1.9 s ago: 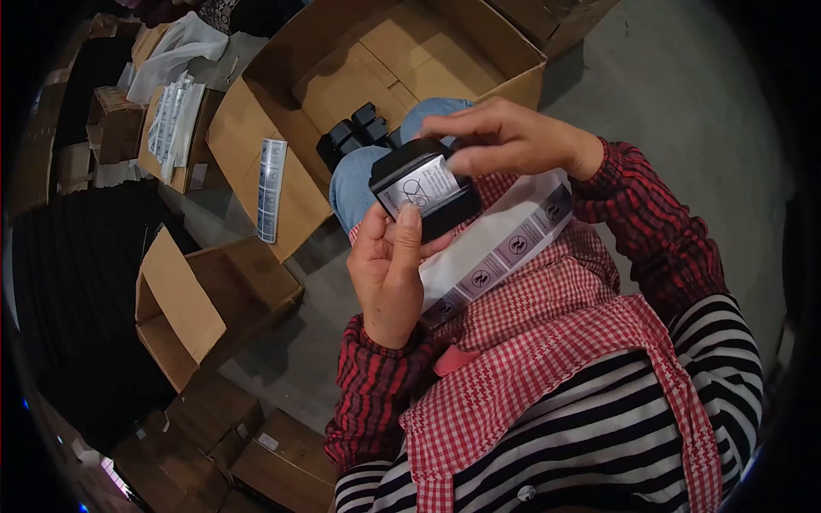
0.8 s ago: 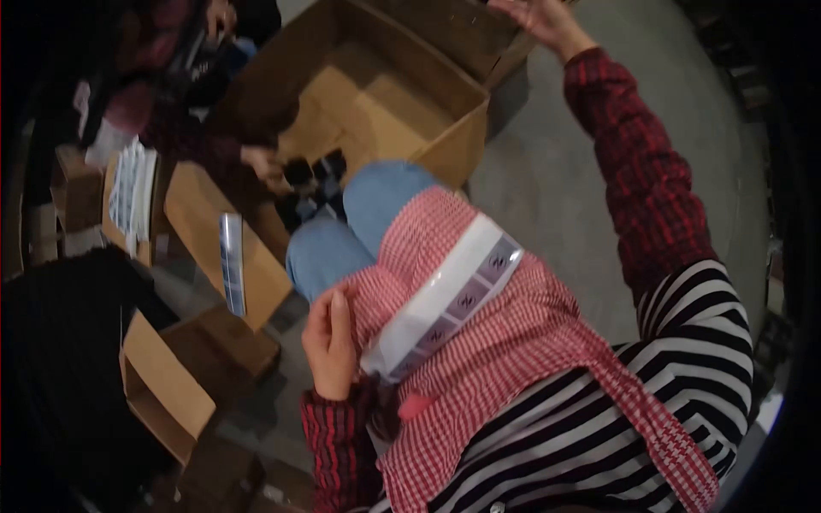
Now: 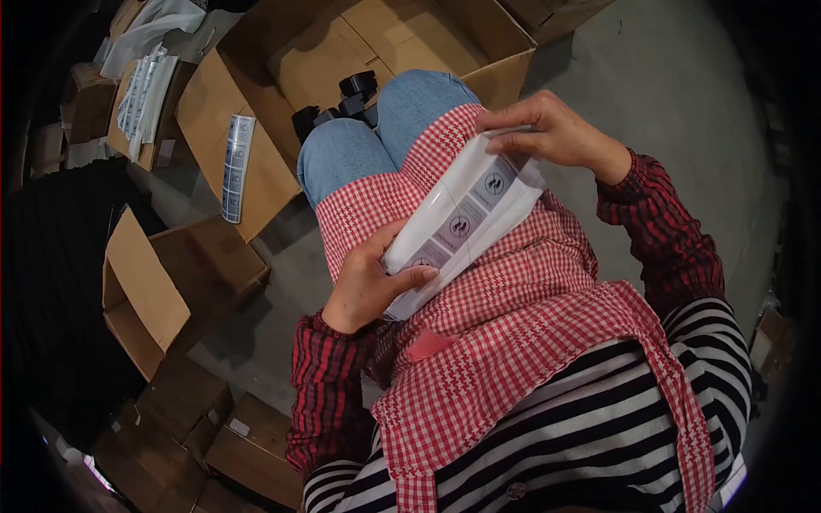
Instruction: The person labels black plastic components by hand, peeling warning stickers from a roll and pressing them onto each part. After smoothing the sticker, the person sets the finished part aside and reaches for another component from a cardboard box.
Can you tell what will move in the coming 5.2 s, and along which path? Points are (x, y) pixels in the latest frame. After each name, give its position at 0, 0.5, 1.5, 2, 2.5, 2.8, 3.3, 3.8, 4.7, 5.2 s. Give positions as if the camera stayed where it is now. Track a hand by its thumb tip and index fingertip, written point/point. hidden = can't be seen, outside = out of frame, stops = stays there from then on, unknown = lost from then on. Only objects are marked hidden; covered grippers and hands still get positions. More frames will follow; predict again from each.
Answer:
stack of warning sticker strips: (480, 231) (481, 243) (466, 224) (441, 231) (422, 252) (427, 234) (424, 247) (422, 248) (402, 232) (405, 214)
warning sticker strip: (458, 215) (420, 207) (418, 180) (310, 177) (432, 121) (425, 138) (425, 174) (430, 175) (403, 143) (475, 56)
warning sticker strip: hidden hidden hidden hidden hidden hidden (420, 234) (420, 224) (395, 183) (449, 82)
left hand: (432, 275)/(423, 227) (433, 299)/(435, 263) (361, 225)/(362, 220) (292, 232)/(288, 218) (326, 240)/(322, 204) (334, 266)/(333, 248) (353, 255)/(348, 238) (331, 240)/(350, 243) (341, 245)/(353, 229) (341, 246)/(347, 226)
right hand: (496, 145)/(482, 122) (464, 171)/(441, 145) (492, 100)/(463, 117) (490, 187)/(464, 161) (448, 131)/(410, 75) (468, 152)/(426, 108) (483, 183)/(429, 124) (473, 189)/(421, 136) (428, 148)/(398, 115) (491, 59)/(444, 27)

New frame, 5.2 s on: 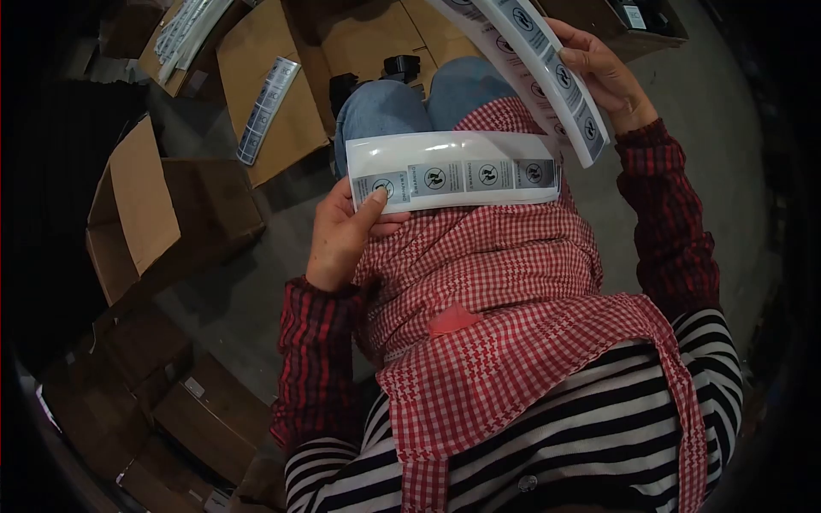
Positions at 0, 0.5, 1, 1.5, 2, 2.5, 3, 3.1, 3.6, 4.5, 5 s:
stack of warning sticker strips: (453, 171) (451, 180) (440, 156) (341, 39) (284, 48) (281, 52) (284, 53) stops
warning sticker strip: (548, 51) (441, 150) hidden hidden hidden hidden hidden hidden hidden hidden hidden
two-row warning sticker sheet: (267, 110) (267, 110) (267, 110) (272, 102) (286, 104) (292, 106) (320, 136) (318, 133) (255, 23) (275, 16) (455, 103)
narrow curled sticker strip: hidden hidden hidden hidden hidden (256, 106) (245, 114) (251, 117) (250, 127) hidden hidden
left hand: (379, 186)/(385, 174) (311, 166)/(371, 168) (314, 144)/(310, 135) (284, 118)/(259, 105) (291, 119)/(277, 105) (266, 115)/(262, 116) (241, 122)/(256, 118) (244, 122)/(260, 117) (240, 136)/(259, 127) (286, 48)/(270, 54) (299, 57)/(278, 33)
right hand: (563, 56)/(526, 22) (468, 160)/(431, 101) (460, 182)/(414, 118) (333, 51)/(317, 16) (279, 56)/(259, 39) (278, 48)/(269, 39) (314, 109)/(317, 96) (314, 112)/(314, 102) (280, 25)/(277, 20) (303, 4)/(294, 8) (457, 76)/(427, 83)

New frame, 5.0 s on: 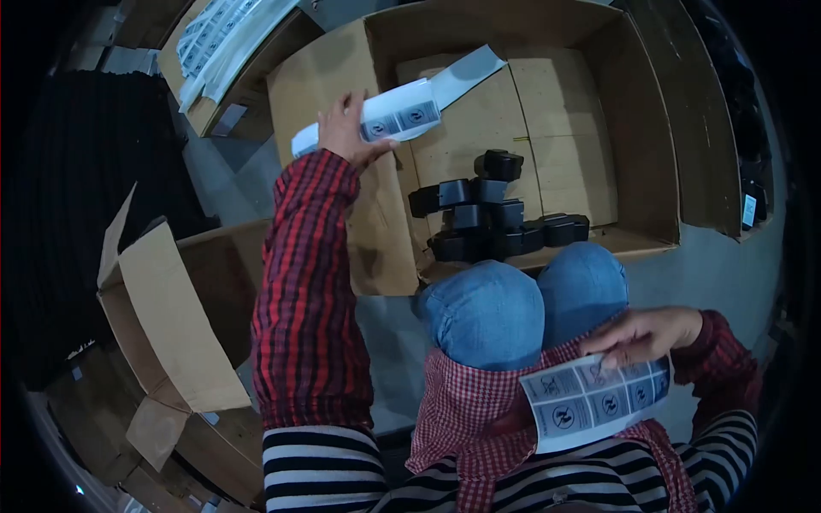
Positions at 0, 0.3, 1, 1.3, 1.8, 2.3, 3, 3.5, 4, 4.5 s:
black plastic component: (499, 165) (499, 165) (499, 165) (499, 165) (500, 160) (620, 222) (625, 411) (558, 421) (549, 386) (549, 402)
stack of warning sticker strips: (367, 121) (386, 170) (234, 32) stops
two-row warning sticker sheet: (597, 396) (579, 387) (577, 360) (578, 344) (579, 342) (586, 365) outside outside outside outside
left hand: (391, 148)/(360, 92) (401, 175)/(390, 133) (348, 43)/(328, 46) (544, 319)/(517, 250) (548, 351)/(568, 297) (544, 381)/(574, 358) (598, 465)/(628, 454) (567, 440)/(569, 406) (556, 398)/(557, 368) (551, 428)/(538, 382)
right hand: (611, 359)/(581, 350) (588, 358)/(560, 340) (584, 328)/(554, 308) (577, 311)/(550, 294) (507, 181)/(481, 161) (617, 237)/(620, 199) (680, 376)/(636, 390) (577, 439)/(586, 416) (610, 404)/(611, 372) (604, 480)/(617, 466)

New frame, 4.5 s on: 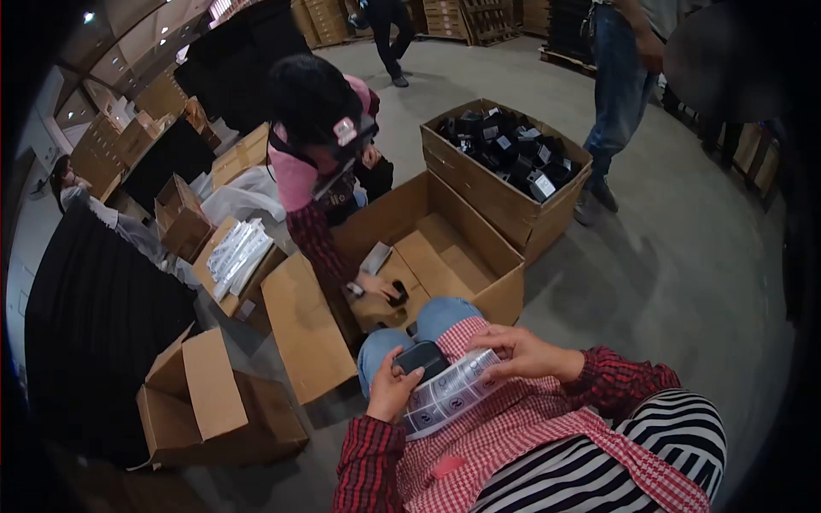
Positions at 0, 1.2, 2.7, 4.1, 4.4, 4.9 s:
silver warning sticker: hidden (460, 371) (442, 343) (418, 356) stops
left hand: (422, 371)/(400, 351) (462, 381)/(459, 373) (411, 368)/(398, 362) (426, 372)/(421, 350) stops
right hand: (485, 376)/(470, 351) (479, 362)/(469, 351) (453, 336)/(448, 327) (430, 348)/(423, 335) stops

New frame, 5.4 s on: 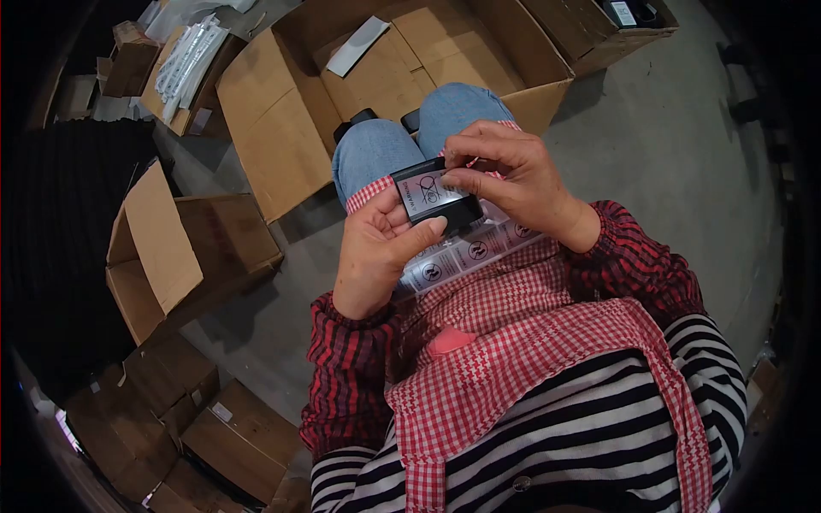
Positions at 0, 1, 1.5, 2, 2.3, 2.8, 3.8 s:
black plastic component: (436, 198) (434, 191) (427, 184) (443, 172) (452, 160) (592, 17) hidden
two-row warning sticker sheet: (468, 251) (468, 251) (468, 251) (468, 251) (468, 251) (468, 251) (473, 232)
silver warning sticker: (432, 192) (430, 184) (422, 181) (435, 168) (442, 151) (590, 4) hidden
left hand: (443, 224)/(437, 182) (418, 192)/(429, 178) (409, 190)/(423, 177) (420, 176)/(436, 158) (441, 156)/(449, 143) (416, 143)/(427, 147) (451, 216)/(441, 179)
right hand: (453, 182)/(446, 156) (450, 179)/(441, 149) (481, 110)/(479, 89) (449, 159)/(432, 124) (460, 144)/(442, 128) (605, 14)/(587, 14) (595, 28)/(586, 27)

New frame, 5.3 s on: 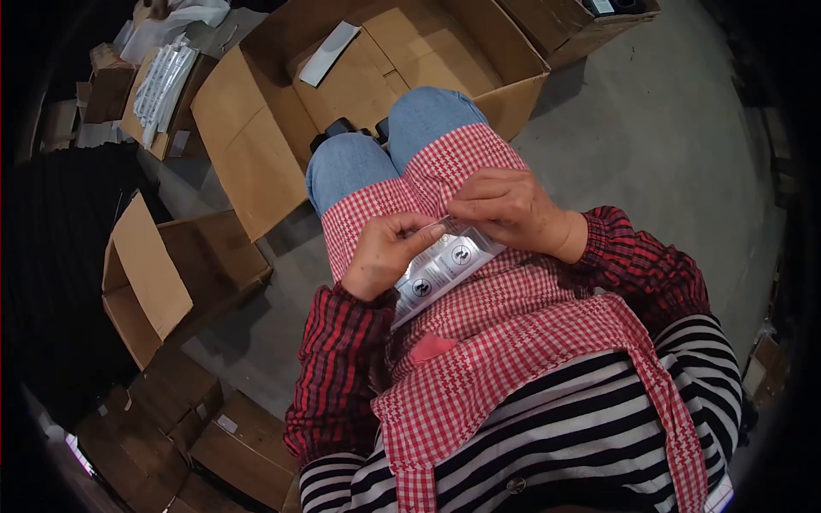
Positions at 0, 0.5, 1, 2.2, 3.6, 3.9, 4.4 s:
black plastic component: hidden hidden (387, 116) (386, 136) (342, 164) (390, 144) (380, 145)
two-row warning sticker sheet: (443, 265) (471, 240) (450, 247) stops
silver warning sticker: (449, 224) (483, 165) (374, 89) outside outside (414, 2) outside
left hand: (439, 232)/(443, 227) (432, 217)/(428, 197) (357, 157)/(356, 141) (314, 135)/(363, 117) (346, 206)/(335, 163) (383, 191)/(368, 134) (371, 181)/(359, 137)
right hand: (469, 219)/(453, 206) (509, 154)/(497, 130) (408, 117)/(375, 91) (437, 85)/outside (475, 81)/outside (426, 151)/outside (437, 130)/outside

